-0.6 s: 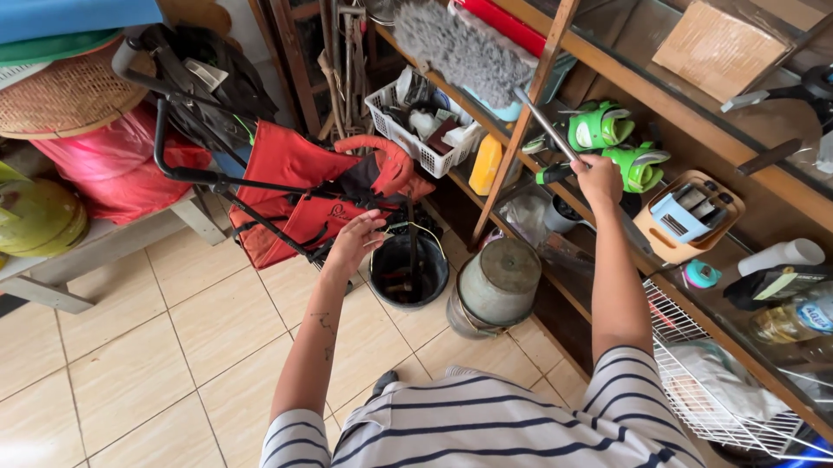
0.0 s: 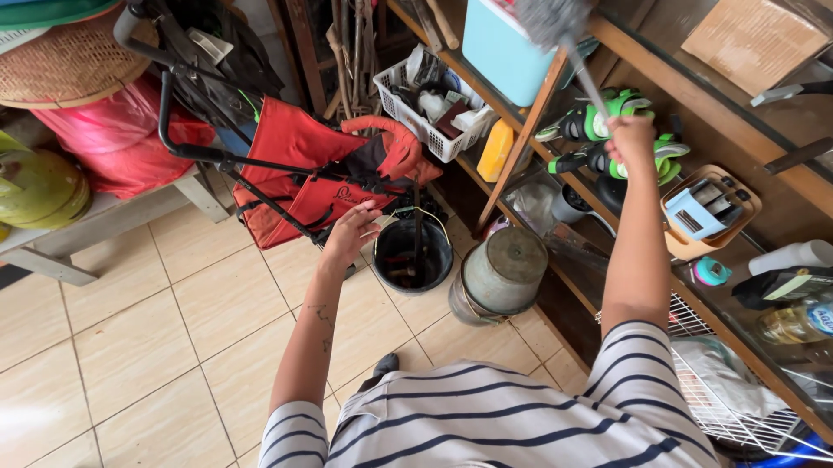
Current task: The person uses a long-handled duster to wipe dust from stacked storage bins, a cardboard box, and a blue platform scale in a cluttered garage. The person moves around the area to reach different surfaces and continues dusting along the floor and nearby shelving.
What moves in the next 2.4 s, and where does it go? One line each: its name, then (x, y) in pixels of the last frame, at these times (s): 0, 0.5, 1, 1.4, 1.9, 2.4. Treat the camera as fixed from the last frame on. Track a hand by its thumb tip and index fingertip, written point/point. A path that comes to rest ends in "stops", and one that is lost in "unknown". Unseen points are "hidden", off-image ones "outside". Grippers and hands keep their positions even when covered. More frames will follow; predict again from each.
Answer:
gray fluffy long-handled duster: (571, 52) (464, 146) (496, 113) (635, 50) (561, 34) (621, 2)
right hand: (611, 120)/(607, 121) (540, 214)/(531, 218) (560, 185)/(559, 174) (642, 101)/(650, 77) (607, 119)/(609, 98) (630, 54)/(639, 28)

